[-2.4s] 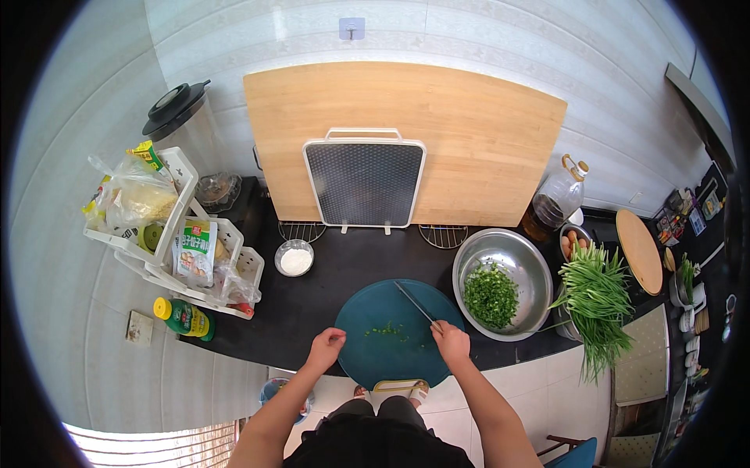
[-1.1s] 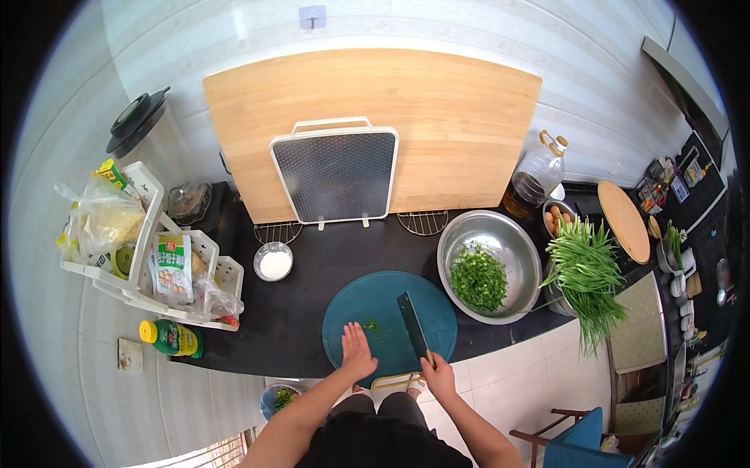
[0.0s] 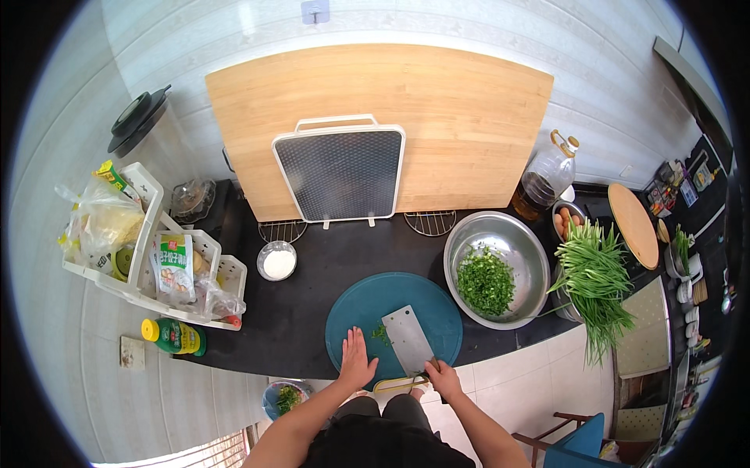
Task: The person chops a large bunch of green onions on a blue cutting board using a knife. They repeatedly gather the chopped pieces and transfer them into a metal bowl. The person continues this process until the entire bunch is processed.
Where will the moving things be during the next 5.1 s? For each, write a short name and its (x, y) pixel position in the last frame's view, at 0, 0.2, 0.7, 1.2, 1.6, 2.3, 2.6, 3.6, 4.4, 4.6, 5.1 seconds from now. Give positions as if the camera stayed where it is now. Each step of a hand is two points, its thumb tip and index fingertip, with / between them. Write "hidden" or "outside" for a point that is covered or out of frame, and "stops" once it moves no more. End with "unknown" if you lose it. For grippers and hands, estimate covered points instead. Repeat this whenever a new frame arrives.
steel cleaver with dark handle: (409, 342) (403, 342) (394, 346) (418, 330) (429, 337) (413, 340) (401, 351) (516, 295) (532, 291) (531, 289) (536, 286)
small clump of chopped green onion: (381, 333) (381, 333) (371, 336) (402, 308) (412, 320) (392, 333) (377, 350) hidden hidden hidden hidden
left hand: (378, 359)/(359, 330) (388, 361)/(361, 334) (401, 361)/(368, 335) (373, 310)/(368, 289) (372, 343)/(362, 323) (387, 374)/(364, 355) (396, 375)/(368, 357) (514, 277)/(516, 272) (514, 280)/(516, 277) (503, 290)/(506, 287) (481, 290)/(485, 285)
right hand: (426, 364)/(431, 370) (421, 365)/(428, 371) (413, 368)/(417, 376) (439, 353)/(440, 364) (451, 356)/(453, 366) (439, 352)/(446, 358) (428, 358)/(437, 362) (526, 320)/(524, 329) (539, 322)/(538, 331) stops

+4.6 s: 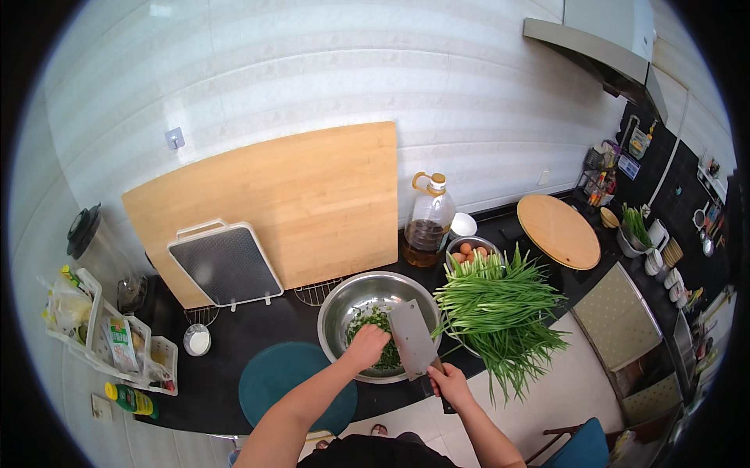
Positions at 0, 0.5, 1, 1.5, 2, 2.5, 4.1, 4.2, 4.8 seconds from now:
steel cleaver with dark handle: (414, 339) (419, 336) (394, 335) (394, 343) (380, 363) (390, 367) (320, 390) (319, 389) (312, 388)
left hand: (384, 345)/(386, 342) (369, 348)/(373, 343) (346, 296)/(366, 314) (364, 303)/(364, 301) (384, 326)/(377, 309) (370, 329)/(363, 310) (248, 335)/(281, 346) (244, 337)/(281, 346) (303, 333)/(335, 337)
right hand: (429, 368)/(432, 376) (432, 367)/(436, 374) (425, 371)/(420, 356) (426, 372)/(417, 360) (414, 387)/(402, 376) (422, 395)/(413, 383) (349, 409)/(339, 401) (348, 408)/(338, 400) (353, 387)/(348, 364)

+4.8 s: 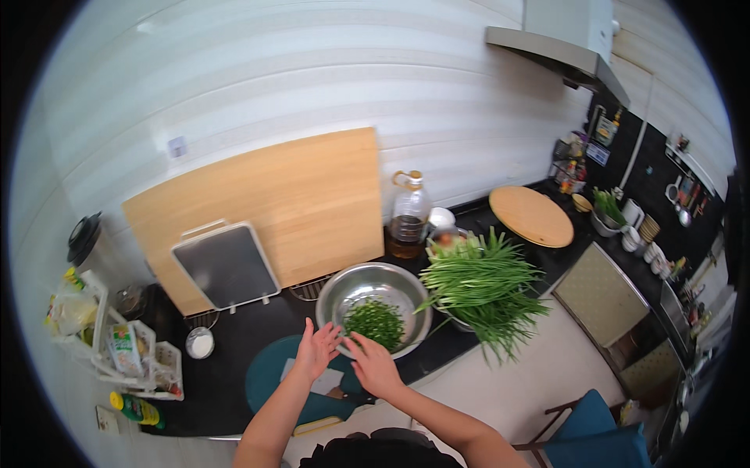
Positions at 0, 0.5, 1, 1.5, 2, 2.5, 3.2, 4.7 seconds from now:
left hand: (309, 317)/(337, 321) (395, 322)/(392, 316) (417, 310)/(412, 311) (444, 269)/(438, 272) (459, 271)/(456, 268) (447, 331)/(439, 330) (470, 321)/(466, 321) (451, 314)/(451, 312)
right hand: (359, 365)/(352, 342) (480, 314)/(474, 304) (476, 310)/(471, 303) (484, 284)/(485, 279) (525, 224)/(524, 216) (477, 295)/(479, 285) (481, 299)/(478, 288) (454, 282)/(453, 268)

